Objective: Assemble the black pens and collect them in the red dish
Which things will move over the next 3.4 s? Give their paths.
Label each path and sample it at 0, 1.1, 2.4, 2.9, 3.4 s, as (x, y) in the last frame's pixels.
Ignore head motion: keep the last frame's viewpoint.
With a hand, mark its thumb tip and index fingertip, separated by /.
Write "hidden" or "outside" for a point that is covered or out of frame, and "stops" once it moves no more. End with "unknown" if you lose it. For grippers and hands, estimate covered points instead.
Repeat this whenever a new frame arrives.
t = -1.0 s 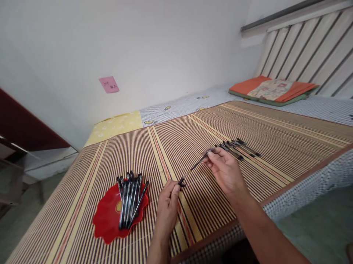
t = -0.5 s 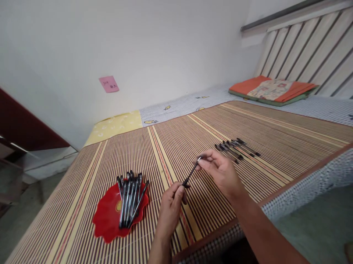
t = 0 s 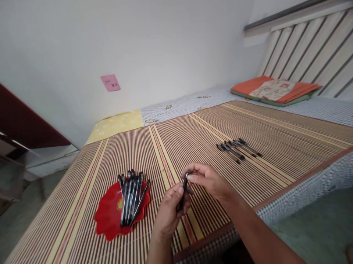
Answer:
clear pen barrel with black end: (181, 200) (182, 188) (175, 181) stops
black pen cap: hidden hidden hidden (214, 147) (206, 158)
left hand: (183, 186)/(190, 191) (186, 183)/(186, 188) (180, 180)/(179, 181) stops
right hand: (187, 177)/(185, 175) (181, 175)/(183, 174) (195, 160)/(194, 157) (212, 155)/(213, 152) (208, 161)/(205, 157)

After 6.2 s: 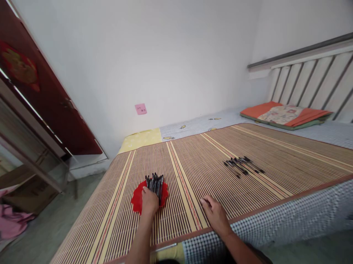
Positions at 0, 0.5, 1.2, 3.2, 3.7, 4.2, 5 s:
clear pen barrel with black end: hidden hidden hidden hidden hidden (234, 168) (216, 175)
left hand: (153, 193)/(146, 185) (150, 195)/(150, 187) (175, 215)/(177, 220) unknown
right hand: (202, 199)/(202, 203) (202, 198)/(201, 202) (201, 197)/(200, 202) (203, 263)/outside outside (243, 182)/(239, 183) (221, 179)/(220, 179)

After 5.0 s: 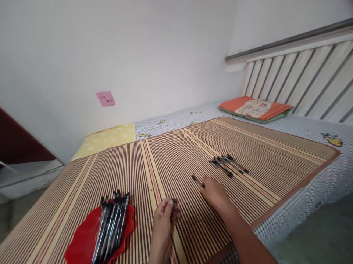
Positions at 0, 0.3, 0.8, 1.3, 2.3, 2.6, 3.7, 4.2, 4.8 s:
clear pen barrel with black end: (199, 183) (180, 192) (161, 211) (166, 212) (163, 209) (165, 214) (174, 203) (173, 205) (167, 205)
pen refill with black grip tip: hidden (191, 180) (194, 181) (191, 178) (172, 186) (173, 186) (189, 178) (174, 192) (170, 197)
left hand: (175, 198)/(177, 202) (173, 198)/(172, 198) (160, 194)/(161, 193) (166, 196)/(169, 196) (174, 202)/(173, 200) (174, 204)/(176, 204) (176, 203)/(184, 196) (176, 203)/(183, 197) (172, 202)/(172, 207)
right hand: (204, 187)/(203, 186) (183, 196)/(182, 196) (194, 178)/(194, 177) (191, 179)/(191, 181) (172, 179)/(171, 180) (174, 182)/(172, 182) (198, 166)/(196, 165) (176, 186)/(173, 185) (170, 191)/(172, 190)

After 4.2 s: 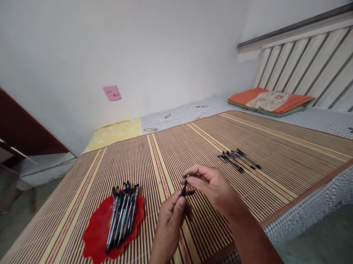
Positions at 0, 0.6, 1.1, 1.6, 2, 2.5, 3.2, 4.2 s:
clear pen barrel with black end: (183, 197) (178, 196) (177, 193) (177, 192) (173, 197) (174, 195) (176, 206) (179, 193)
pen refill with black grip tip: (185, 184) (180, 189) (179, 190) (180, 188) (179, 190) hidden hidden hidden
black pen cap: hidden hidden hidden hidden hidden hidden (220, 166) (191, 171)
left hand: (186, 195)/(193, 189) (182, 194)/(182, 199) (182, 193)/(181, 197) (181, 193)/(178, 196) (181, 195)/(180, 195) (177, 188)/(175, 187) (178, 189)/(173, 188) (183, 192)/(185, 189)
right hand: (187, 178)/(183, 178) (180, 183)/(182, 182) (179, 183)/(179, 181) (178, 183)/(176, 181) (176, 182)/(179, 184) (207, 167)/(208, 160) (216, 167)/(218, 166) (190, 175)/(189, 170)

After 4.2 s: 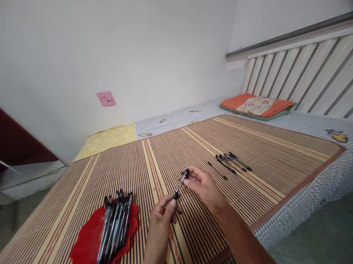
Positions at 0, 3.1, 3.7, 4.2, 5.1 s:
clear pen barrel with black end: (217, 171) (215, 167) (174, 187) (169, 200) (172, 203)
right hand: (183, 181)/(182, 176) (219, 175)/(218, 173) (186, 198)/(182, 195) (213, 172)/(213, 168) (216, 172)/(212, 170)

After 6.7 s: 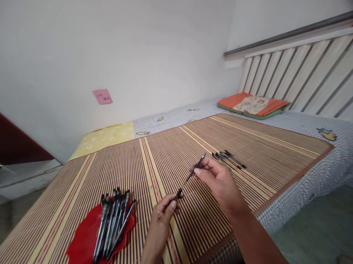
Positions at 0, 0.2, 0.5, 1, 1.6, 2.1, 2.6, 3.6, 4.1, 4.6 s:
clear pen barrel with black end: (178, 196) (179, 196) (178, 200) (175, 211) (183, 205) (182, 204) (175, 201) (175, 195) (170, 202) (172, 201)
pen refill with black grip tip: (194, 169) (193, 170) (185, 178) (180, 187) (186, 189) (184, 186) (180, 188) (177, 185) hidden hidden
left hand: (178, 198)/(182, 194) (178, 199)/(182, 193) (178, 199)/(184, 194) (177, 199)/(184, 195) (186, 203)/(187, 205) (185, 200)/(187, 203) (182, 199)/(182, 199) (180, 195)/(179, 196) (172, 191)/(173, 195) (176, 192)/(178, 194)
right hand: (195, 169)/(194, 170) (193, 172)/(192, 172) (185, 182)/(185, 183) (187, 175)/(179, 172) (183, 179)/(180, 178) (184, 175)/(181, 179) (179, 176)/(183, 182) (177, 175)/(174, 180) (209, 161)/(209, 159) (202, 176)/(199, 172)

